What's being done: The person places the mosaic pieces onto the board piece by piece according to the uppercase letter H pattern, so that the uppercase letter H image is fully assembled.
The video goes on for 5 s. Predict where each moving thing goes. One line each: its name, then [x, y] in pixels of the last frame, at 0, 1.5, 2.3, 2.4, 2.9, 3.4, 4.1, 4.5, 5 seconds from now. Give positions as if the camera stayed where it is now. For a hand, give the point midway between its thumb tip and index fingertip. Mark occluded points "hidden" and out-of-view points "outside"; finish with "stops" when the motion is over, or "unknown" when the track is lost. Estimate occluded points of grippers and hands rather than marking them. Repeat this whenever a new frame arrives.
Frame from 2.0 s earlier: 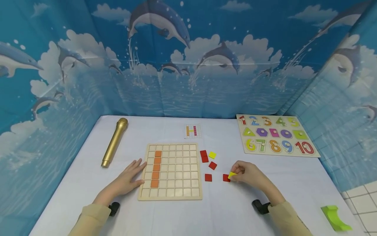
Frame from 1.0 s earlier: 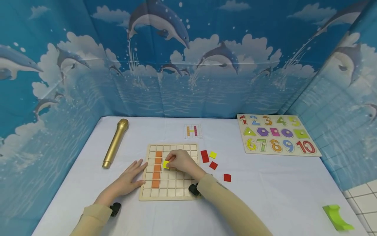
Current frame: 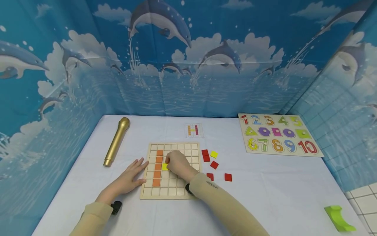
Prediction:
yellow square tile: [214, 154] [214, 154] [214, 156] [215, 156] [214, 154] [213, 153] [179, 164] [175, 166] [174, 168]
right hand: [173, 166] [226, 150] [220, 152] [219, 152] [219, 156] [218, 155] [186, 164] [181, 165] [180, 167]

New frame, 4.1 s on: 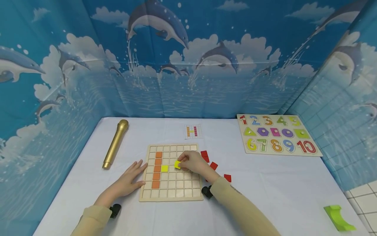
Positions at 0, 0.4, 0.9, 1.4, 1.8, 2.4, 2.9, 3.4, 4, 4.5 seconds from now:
red square tile: [227, 178] [227, 178] [227, 178] [227, 178] [227, 178] [227, 178] [227, 178] [227, 177] [227, 178] [204, 161]
right hand: [184, 164] [179, 165] [178, 167] [180, 166] [203, 165] [232, 169] [232, 175] [231, 178] [231, 180] [209, 160]

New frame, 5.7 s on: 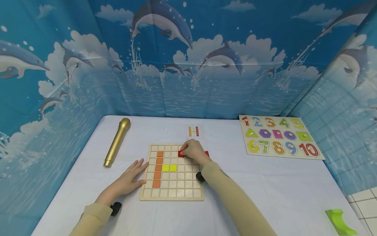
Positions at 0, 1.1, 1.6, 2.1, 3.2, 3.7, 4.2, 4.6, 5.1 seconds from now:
red square tile: [215, 167] [215, 167] [215, 167] [215, 167] [214, 164] [214, 165] [199, 158] [185, 156] [182, 159]
right hand: [187, 153] [199, 150] [220, 158] [223, 161] [219, 167] [218, 167] [206, 157] [192, 155] [187, 157]

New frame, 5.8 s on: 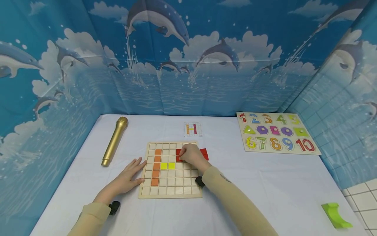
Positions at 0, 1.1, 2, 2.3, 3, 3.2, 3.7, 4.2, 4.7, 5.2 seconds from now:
red square tile: [208, 175] [208, 175] [208, 175] [208, 175] [208, 174] [203, 168] [186, 161] [181, 162] [180, 165] [179, 165]
right hand: [186, 158] [214, 167] [213, 173] [213, 176] [213, 177] [208, 170] [193, 162] [188, 161] [186, 164] [185, 166]

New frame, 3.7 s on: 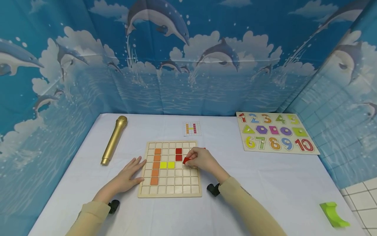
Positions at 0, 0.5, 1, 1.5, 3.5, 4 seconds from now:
red square tile: [186, 160] [181, 161] [179, 165] stops
right hand: [192, 161] [187, 161] [185, 164] [185, 165] [211, 157] [214, 160]

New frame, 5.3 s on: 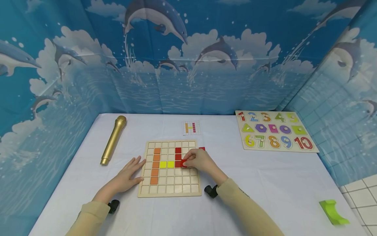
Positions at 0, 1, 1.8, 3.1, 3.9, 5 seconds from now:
red square tile: [183, 164] [178, 172] stops
red square tile: [203, 148] [203, 148] hidden [202, 151] [203, 151] [179, 177]
right hand: [190, 163] [185, 171] [198, 157] [207, 150] [209, 151] [186, 176]

